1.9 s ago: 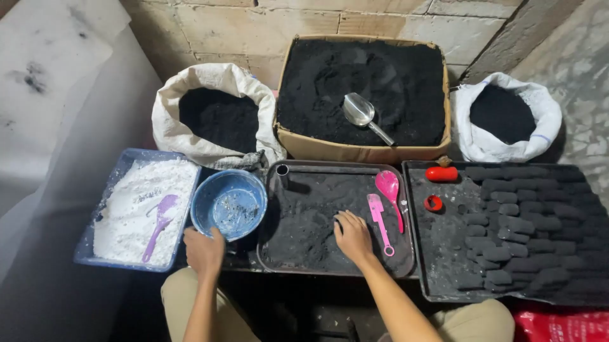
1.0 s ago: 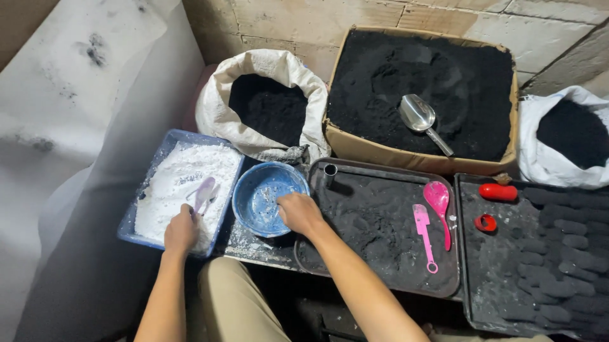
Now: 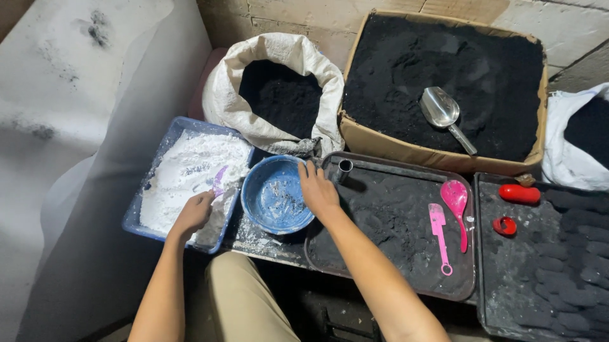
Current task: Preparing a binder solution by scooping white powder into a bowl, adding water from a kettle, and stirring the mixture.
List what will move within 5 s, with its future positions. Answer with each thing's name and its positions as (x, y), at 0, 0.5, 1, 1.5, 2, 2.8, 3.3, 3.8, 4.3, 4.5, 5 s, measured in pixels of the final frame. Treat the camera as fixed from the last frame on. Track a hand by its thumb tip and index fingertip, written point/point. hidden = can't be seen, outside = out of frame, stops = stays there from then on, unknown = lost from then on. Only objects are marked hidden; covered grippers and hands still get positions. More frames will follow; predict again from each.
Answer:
round blue bowl: (279, 195) (278, 196) (281, 198) (312, 220) (285, 208) (278, 201) stops
purple plastic spoon: (215, 189) (243, 190) (261, 200) (289, 218) (186, 204) (196, 223) (204, 215) (201, 210) (253, 208) (260, 207) (195, 192)
left hand: (212, 193)/(217, 208) (237, 194)/(236, 207) (260, 204)/(248, 209) (281, 224)/(277, 220) (182, 210)/(182, 215) (196, 225)/(195, 231) (205, 215)/(209, 226) (194, 215)/(200, 225) (252, 213)/(248, 221) (252, 219)/(249, 221) (194, 199)/(194, 206)
right hand: (310, 186)/(302, 164) (315, 187)/(309, 165) (316, 185)/(316, 170) (346, 209)/(347, 193) (322, 198)/(323, 182) (312, 192)/(313, 180) (308, 193)/(310, 179) (311, 193)/(312, 180) stops

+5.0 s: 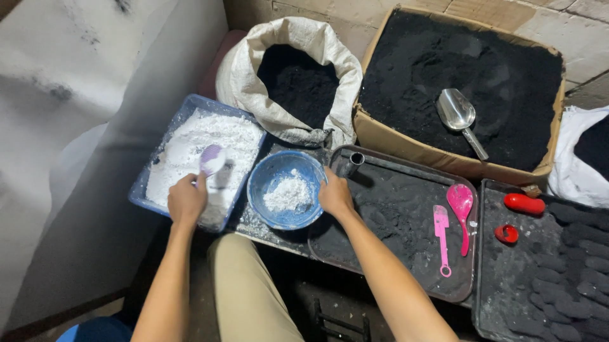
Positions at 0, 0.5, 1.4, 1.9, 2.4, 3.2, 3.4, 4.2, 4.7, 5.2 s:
round blue bowl: (287, 190) (287, 187) (288, 186) (287, 190) (288, 190) (292, 190) (293, 191) (370, 226) stops
purple plastic spoon: (207, 169) (210, 156) (212, 171) (251, 177) (274, 190) (211, 182) (209, 181) (208, 186) stops
left hand: (205, 176)/(203, 184) (210, 161)/(207, 167) (207, 173)/(210, 184) (246, 182)/(247, 194) (263, 201)/(257, 202) (209, 187)/(204, 195) (205, 186)/(196, 190) (336, 210)/(330, 207) (336, 216)/(329, 213) (339, 210)/(336, 203)
right hand: (323, 184)/(326, 173) (323, 182)/(325, 170) (322, 181)/(325, 169) (322, 184)/(323, 171) (324, 184)/(326, 171) (328, 184)/(331, 171) (331, 185)/(332, 172) (404, 222)/(408, 207) (363, 233)/(365, 216) (366, 222)/(362, 220)

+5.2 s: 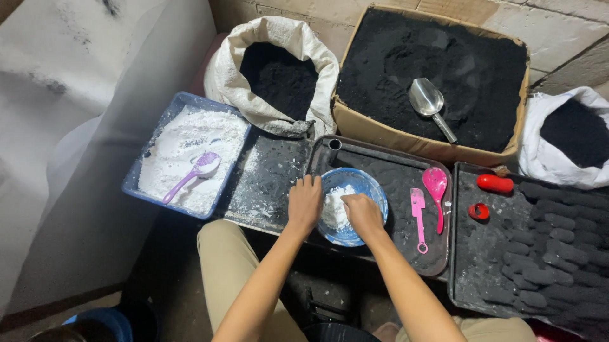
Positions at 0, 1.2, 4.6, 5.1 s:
left hand: (318, 192)/(316, 186) (328, 196)/(327, 198) unknown
right hand: (345, 204)/(342, 203) (349, 199)/(348, 197) (381, 195)/(376, 178) (396, 197)/(386, 179)

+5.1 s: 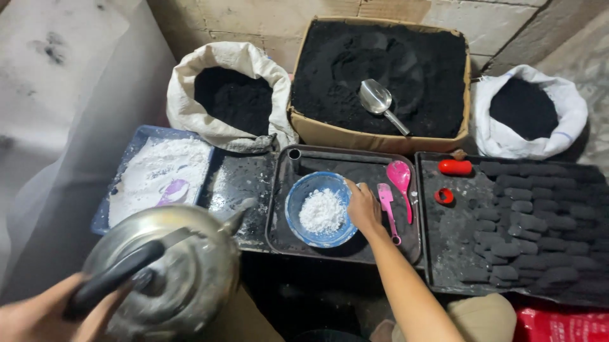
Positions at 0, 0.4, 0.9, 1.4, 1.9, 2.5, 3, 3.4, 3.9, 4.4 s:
metal kettle with black handle: (162, 274) (222, 240) (228, 219) (245, 206) (248, 201) (258, 203) (264, 203) (263, 202) (256, 207) (253, 209)
left hand: (124, 267)/(102, 299) (221, 235)/(209, 218) (247, 208)/(242, 186) (264, 194)/(262, 182) (271, 191)/(264, 184) (281, 191)/(277, 182) (290, 191)/(284, 184) (283, 191)/(280, 183) (268, 198)/(259, 186) (264, 194)/(258, 186)

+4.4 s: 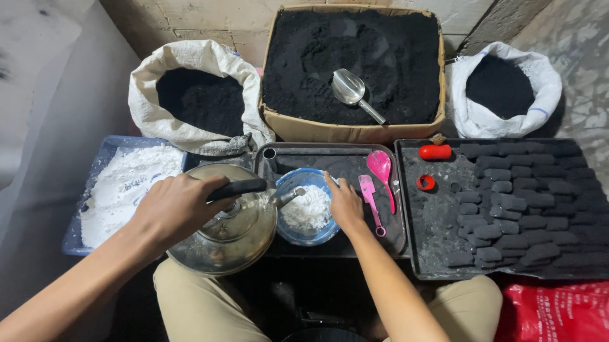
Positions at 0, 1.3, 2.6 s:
metal kettle with black handle: (221, 219) (220, 218) (89, 282)
left hand: (230, 203)/(225, 194) (231, 204)/(228, 192) (85, 255)/(77, 254)

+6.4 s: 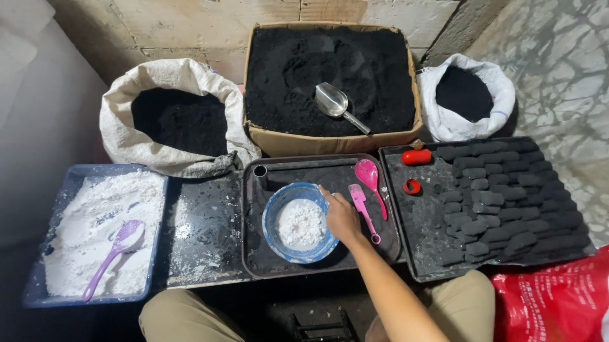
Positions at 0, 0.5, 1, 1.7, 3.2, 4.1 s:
pink plastic spoon: (372, 183) (372, 183) (372, 183) (371, 182) (319, 226) (319, 219)
right hand: (333, 208)/(319, 190) (336, 208)/(323, 189) (335, 210)/(324, 190) (376, 196)/(379, 193) (333, 224)/(322, 220) (339, 226)/(326, 219)

